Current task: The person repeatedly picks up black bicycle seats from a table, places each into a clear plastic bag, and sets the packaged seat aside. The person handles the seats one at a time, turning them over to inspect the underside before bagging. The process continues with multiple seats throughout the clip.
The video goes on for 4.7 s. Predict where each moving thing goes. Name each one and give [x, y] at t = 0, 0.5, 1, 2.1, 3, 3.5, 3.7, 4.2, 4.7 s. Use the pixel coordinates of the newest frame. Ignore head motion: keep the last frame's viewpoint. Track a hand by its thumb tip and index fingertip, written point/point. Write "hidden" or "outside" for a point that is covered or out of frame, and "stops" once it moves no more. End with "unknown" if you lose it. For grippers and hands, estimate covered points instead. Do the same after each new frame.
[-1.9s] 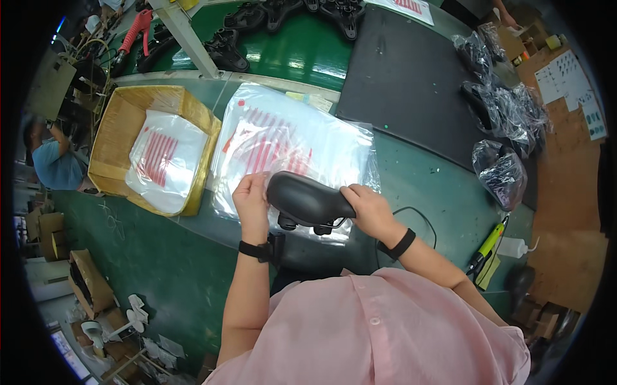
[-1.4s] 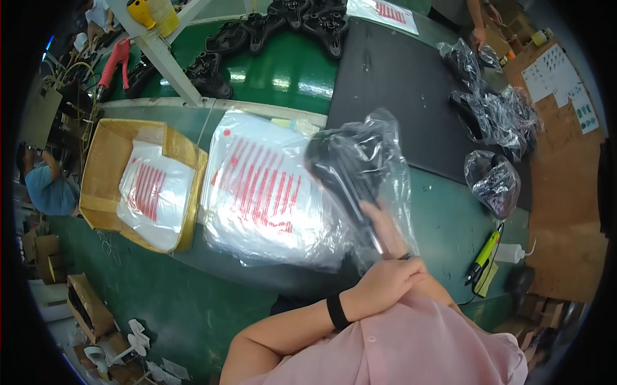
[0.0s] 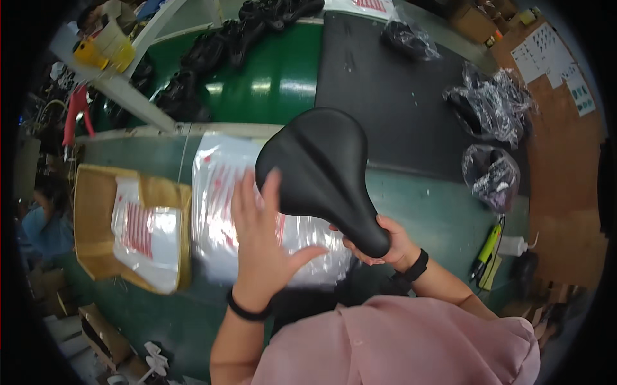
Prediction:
black bicycle seat: [323, 173] [435, 249] [415, 246] [287, 258] [474, 143] [473, 110] stops
black bicycle seat: [179, 98] [179, 98] [179, 98] [179, 98] [179, 98] [238, 94] [239, 98] [393, 184] [422, 245]
clear plastic bag with red print: [270, 221] [280, 218] [282, 219] [274, 225] [480, 148] [476, 110] stops
left hand: [327, 247]/[269, 175] [348, 239]/[334, 224] [311, 227]/[303, 242] [237, 243]/[243, 236] [362, 280]/[361, 251] [309, 264]/[302, 237] [302, 259]/[296, 232] [335, 254]/[330, 231] [318, 228]/[309, 213]
right hand: [384, 210]/[335, 228] [428, 273]/[444, 250] [407, 263]/[405, 248] [329, 267]/[318, 247] [480, 167]/[479, 158] [251, 113]/[272, 83] [257, 123]/[273, 92] [420, 202]/[369, 216] [406, 262]/[428, 237]

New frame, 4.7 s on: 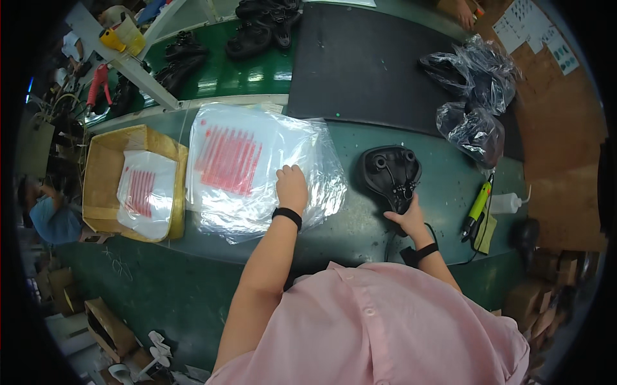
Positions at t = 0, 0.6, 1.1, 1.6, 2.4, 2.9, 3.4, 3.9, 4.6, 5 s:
black bicycle seat: [390, 178] [291, 157] [298, 149] [282, 166] [291, 190] [304, 164] [524, 176] stops
black bicycle seat: [249, 41] [249, 41] [249, 41] [249, 41] [249, 41] [249, 41] [249, 41] [258, 48] [312, 179] [392, 169]
clear plastic bag with red print: [265, 173] [264, 180] [273, 198] [280, 196] [267, 189] [308, 168] [525, 178] stops
clear plastic bag with red print: hidden hidden hidden hidden hidden hidden [278, 184] [256, 171] [256, 171] [263, 175]
left hand: [300, 182]/[292, 168] [288, 187]/[287, 188] [229, 195]/[232, 194] [283, 201]/[285, 197] [262, 200]/[264, 189] [389, 252]/[399, 239] [241, 189]/[230, 185] [221, 165]/[204, 155] [277, 169]/[289, 157] [300, 160]/[287, 145]
right hand: [388, 213]/[409, 191] [304, 191]/[299, 182] [304, 178]/[308, 165] [294, 196]/[292, 188] [321, 216]/[318, 192] [312, 195]/[331, 174] [450, 85]/[446, 82] [282, 55]/[289, 61] [378, 196]/[368, 149] [416, 190]/[374, 196]

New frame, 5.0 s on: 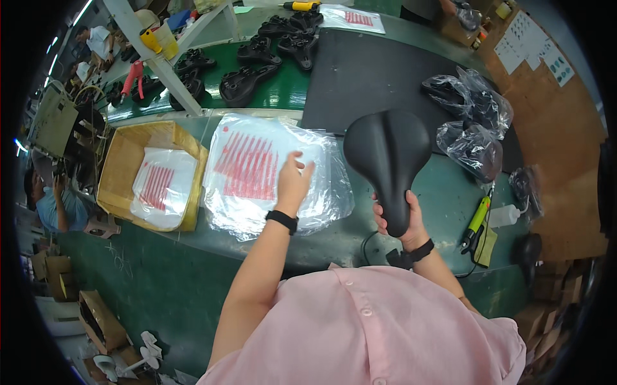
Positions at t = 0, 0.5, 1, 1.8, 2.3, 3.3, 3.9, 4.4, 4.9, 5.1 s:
black bicycle seat: [388, 162] [405, 184] [368, 192] [329, 149] [291, 184] [448, 92] stops
black bicycle seat: [244, 84] [244, 84] [244, 84] [244, 84] [244, 84] [244, 84] [266, 88] [344, 115] [378, 173] [363, 185]
clear plastic bag with red print: [277, 180] [282, 182] [276, 187] [285, 209] [286, 192] [450, 92] stops
clear plastic bag with red print: hidden hidden hidden hidden hidden [289, 209] [289, 209] [286, 197] [281, 191] [281, 195]
left hand: [312, 166]/[301, 153] [305, 185]/[302, 188] [294, 182]/[291, 194] [237, 185]/[242, 184] [287, 202]/[297, 191] [251, 193]/[235, 185] [249, 163]/[237, 147] [313, 194]/[314, 185] [291, 182]/[297, 191] [302, 195]/[306, 192]
right hand: [414, 192]/[376, 198] [405, 223]/[395, 218] [373, 223]/[372, 218] [332, 186]/[341, 168] [323, 216]/[322, 197] [401, 85]/[403, 78] [296, 92]/[294, 78] [383, 143]/[353, 158] [385, 214]/[405, 199] [371, 218]/[376, 211]

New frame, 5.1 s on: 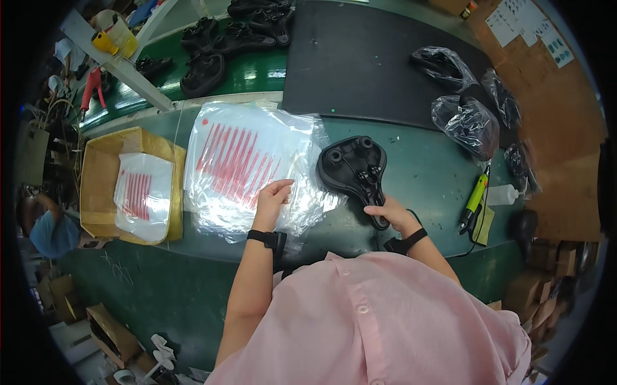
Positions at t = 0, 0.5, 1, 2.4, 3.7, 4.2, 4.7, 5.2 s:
black bicycle seat: [355, 173] [309, 167] [294, 174] hidden hidden hidden hidden hidden
black bicycle seat: [273, 21] [273, 21] [273, 21] [283, 43] [368, 158] [341, 148] [297, 153] [296, 172]
clear plastic bag with red print: [265, 183] [265, 185] [285, 176] hidden hidden hidden hidden hidden
clear plastic bag with red print: hidden hidden hidden [265, 177] [270, 177] [267, 184] [263, 191] [267, 191]
left hand: [289, 187]/[292, 183] [285, 179]/[287, 182] [310, 201]/[313, 192] [264, 216]/[260, 194] [258, 173]/[249, 164] [268, 173]/[267, 170] [218, 184]/[215, 178] [278, 204]/[270, 193]
right hand: [366, 207]/[369, 197] [338, 210]/[343, 181] [328, 213]/[328, 193] [277, 34]/[293, 31] [372, 206]/[387, 187] [351, 197]/[345, 184] [312, 193]/[315, 171] [320, 209]/[324, 177]

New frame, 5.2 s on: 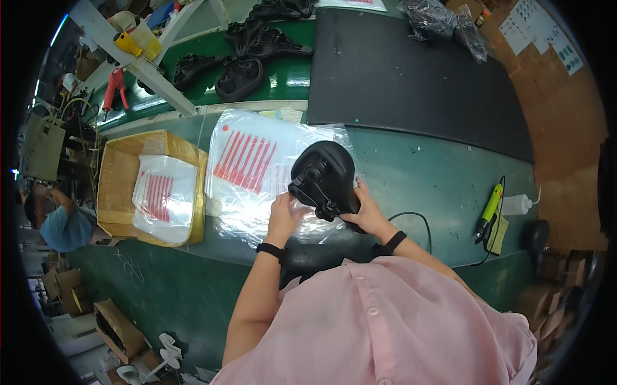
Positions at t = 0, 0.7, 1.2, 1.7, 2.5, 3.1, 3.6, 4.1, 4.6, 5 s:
black bicycle seat: [325, 181] [325, 209] [320, 191] [323, 189] [280, 186] [394, 120] hidden hidden hidden hidden
black bicycle seat: [275, 44] [275, 44] [275, 44] [275, 44] [275, 44] [275, 44] [275, 44] [299, 56] [397, 124] [409, 138]
clear plastic bag with red print: [289, 197] [297, 192] [299, 189] [287, 186] [273, 188] [399, 141] hidden hidden hidden hidden
clear plastic bag with red print: hidden hidden hidden hidden hidden [270, 167] [270, 167] [270, 167] [275, 171] [286, 180]
left hand: [300, 211]/[293, 200] [287, 185]/[288, 185] [269, 185]/[274, 186] [283, 209]/[283, 193] [292, 209]/[294, 198] [376, 231]/[382, 212] [277, 201]/[267, 182] [291, 203]/[279, 177] [293, 194]/[290, 192] [306, 184]/[305, 191]
right hand: [342, 217]/[347, 186] [369, 222]/[358, 203] [355, 221]/[356, 193] [343, 219]/[344, 201] [322, 212]/[317, 187] [410, 137]/[405, 136] [309, 56]/[310, 36] [305, 56]/[305, 61] [428, 162]/[383, 173] [404, 178]/[409, 165]

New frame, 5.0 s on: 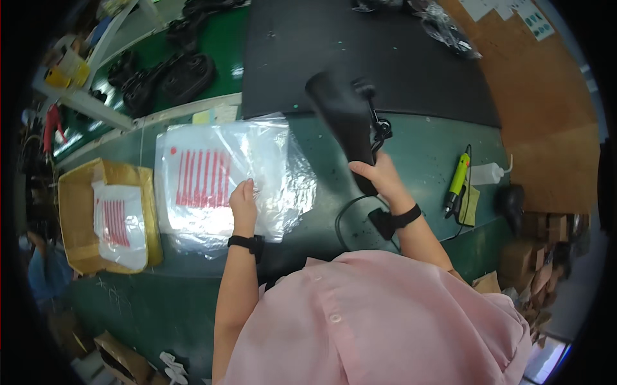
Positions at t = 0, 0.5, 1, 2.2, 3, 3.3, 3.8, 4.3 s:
black bicycle seat: [351, 120] [305, 155] [253, 179] [392, 21] hidden hidden hidden hidden
black bicycle seat: [185, 78] [185, 78] [185, 78] [185, 78] [221, 104] [214, 128] [294, 133] [344, 146]
clear plastic bag with red print: [231, 181] [231, 183] [230, 185] [397, 21] hidden hidden hidden hidden
left hand: [251, 182]/[252, 190] [259, 191]/[257, 193] [238, 201]/[242, 203] [260, 216]/[254, 195] [258, 211]/[259, 201] [249, 215]/[245, 200] [271, 219]/[262, 196] [266, 210]/[264, 195]
right hand: [351, 165]/[359, 147] [325, 185]/[320, 177] [297, 206]/[290, 178] [298, 30]/[299, 29] [242, 75]/[213, 58] [244, 114]/[233, 97] [355, 169]/[305, 196] [351, 187]/[370, 165]

